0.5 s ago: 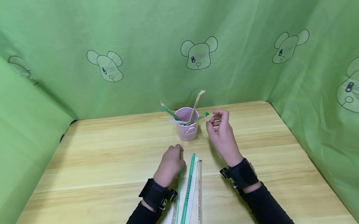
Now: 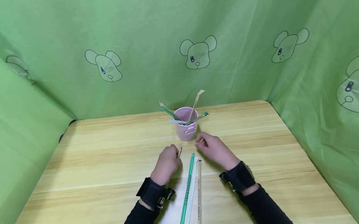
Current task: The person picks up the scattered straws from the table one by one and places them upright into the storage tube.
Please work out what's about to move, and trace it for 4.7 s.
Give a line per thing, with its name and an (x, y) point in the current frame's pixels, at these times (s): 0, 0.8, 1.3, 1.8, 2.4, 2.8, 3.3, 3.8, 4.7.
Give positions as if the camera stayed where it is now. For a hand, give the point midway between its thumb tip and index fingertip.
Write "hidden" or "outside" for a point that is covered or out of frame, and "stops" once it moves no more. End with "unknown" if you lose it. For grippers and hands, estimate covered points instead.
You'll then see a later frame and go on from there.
brown paper-wrapped straw: (179, 154) (172, 179) (170, 174) (168, 172) (187, 143) (181, 135) (176, 129) (176, 127) (171, 120)
thin light green straw: (176, 188) (171, 185) (172, 181) stops
left hand: (178, 159) (183, 150) (185, 145) (186, 143) (193, 139) (184, 133) (177, 128) (179, 125) (169, 126)
right hand: (198, 143) (192, 154) (191, 149) (191, 150) (190, 150) (192, 153) (193, 153) (193, 153) (191, 158)

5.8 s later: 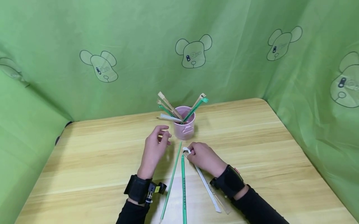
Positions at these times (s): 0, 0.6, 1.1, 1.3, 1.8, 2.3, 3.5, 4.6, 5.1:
white paper-wrapped straw: (204, 181) (203, 175) (201, 165) (201, 161) (202, 150) (202, 136) (193, 120) (190, 121) (190, 121)
thin light green straw: (171, 182) (171, 182) (171, 182) (171, 182) (171, 182) (171, 182) (168, 173) (168, 174) (170, 168)
left hand: (170, 130) (173, 134) (179, 151) (180, 154) (181, 156) (181, 156) (178, 157) (178, 159) (181, 153)
right hand: (191, 153) (189, 146) (190, 136) (192, 132) (197, 124) (208, 115) (202, 119) (197, 124) (194, 129)

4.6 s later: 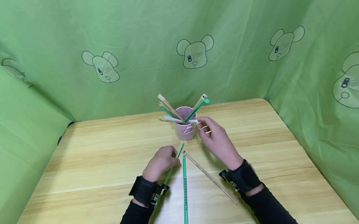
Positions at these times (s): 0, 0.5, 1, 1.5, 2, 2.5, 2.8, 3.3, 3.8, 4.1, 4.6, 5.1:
thin light green straw: (169, 175) (171, 169) (172, 155) (173, 134) (162, 124) (156, 122) (157, 122) (160, 122) (172, 117) stops
brown paper-wrapped straw: (211, 177) (211, 177) (211, 177) (211, 177) (211, 177) (211, 177) (211, 177) (211, 177) (209, 176) (207, 176) (209, 174) (213, 146)
left hand: (179, 160) (182, 154) (179, 138) (175, 129) (163, 125) (152, 124) (152, 124) (159, 125) (171, 125) (174, 128) (176, 134) (179, 139)
right hand: (198, 125) (196, 130) (195, 133) (191, 138) (187, 148) (186, 150) (186, 150) (186, 152) (189, 159) (191, 158) (194, 156) (201, 134)

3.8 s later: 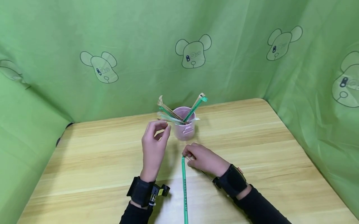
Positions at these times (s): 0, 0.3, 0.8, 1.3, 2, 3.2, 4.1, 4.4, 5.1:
brown paper-wrapped straw: (208, 175) (207, 175) (207, 173) (208, 145) (214, 118) (199, 119) (195, 119) stops
green paper-wrapped straw: (185, 190) (185, 190) (185, 190) (185, 190) (185, 190) (185, 190) (172, 191) (170, 187) (178, 161)
left hand: (170, 125) (173, 128) (175, 134) (178, 139) (181, 140) (189, 159) (183, 164) (183, 165) (168, 133)
right hand: (188, 159) (191, 158) (193, 156) (200, 134) (218, 112) (204, 119) (197, 122) stops

